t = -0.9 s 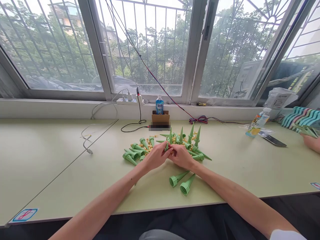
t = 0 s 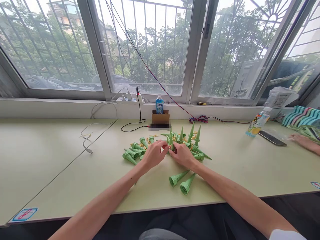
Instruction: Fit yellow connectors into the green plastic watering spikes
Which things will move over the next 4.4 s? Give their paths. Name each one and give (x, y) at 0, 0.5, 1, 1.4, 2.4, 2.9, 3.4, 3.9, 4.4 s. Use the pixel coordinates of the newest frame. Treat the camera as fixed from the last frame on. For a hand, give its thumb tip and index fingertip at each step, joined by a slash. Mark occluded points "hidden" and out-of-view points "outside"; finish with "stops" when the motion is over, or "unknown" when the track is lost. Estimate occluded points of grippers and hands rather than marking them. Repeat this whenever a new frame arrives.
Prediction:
left hand: (169, 146)/(167, 150) (164, 145)/(163, 150) (163, 146)/(162, 149) (163, 147)/(162, 149) (162, 152)/(163, 151) (158, 149)/(158, 146) (155, 148)/(156, 149) (153, 148)/(155, 147) (152, 149)/(155, 148)
right hand: (171, 150)/(174, 152) (170, 149)/(173, 150) (172, 144)/(172, 141) (173, 144)/(172, 140) (169, 150)/(166, 146) (168, 152)/(165, 149) (168, 152)/(165, 151) stops

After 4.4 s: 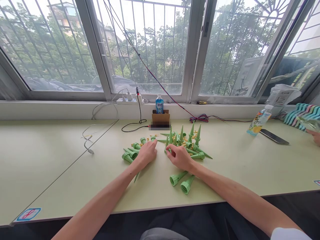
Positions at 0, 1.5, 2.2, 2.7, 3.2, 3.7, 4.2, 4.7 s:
green watering spike: (153, 139) (163, 158) stops
left hand: (152, 149)/(156, 147) (162, 145)/(165, 148) (159, 140)/(164, 142) (157, 143)/(155, 140) (151, 147)/(153, 149) (148, 146)/(152, 147) stops

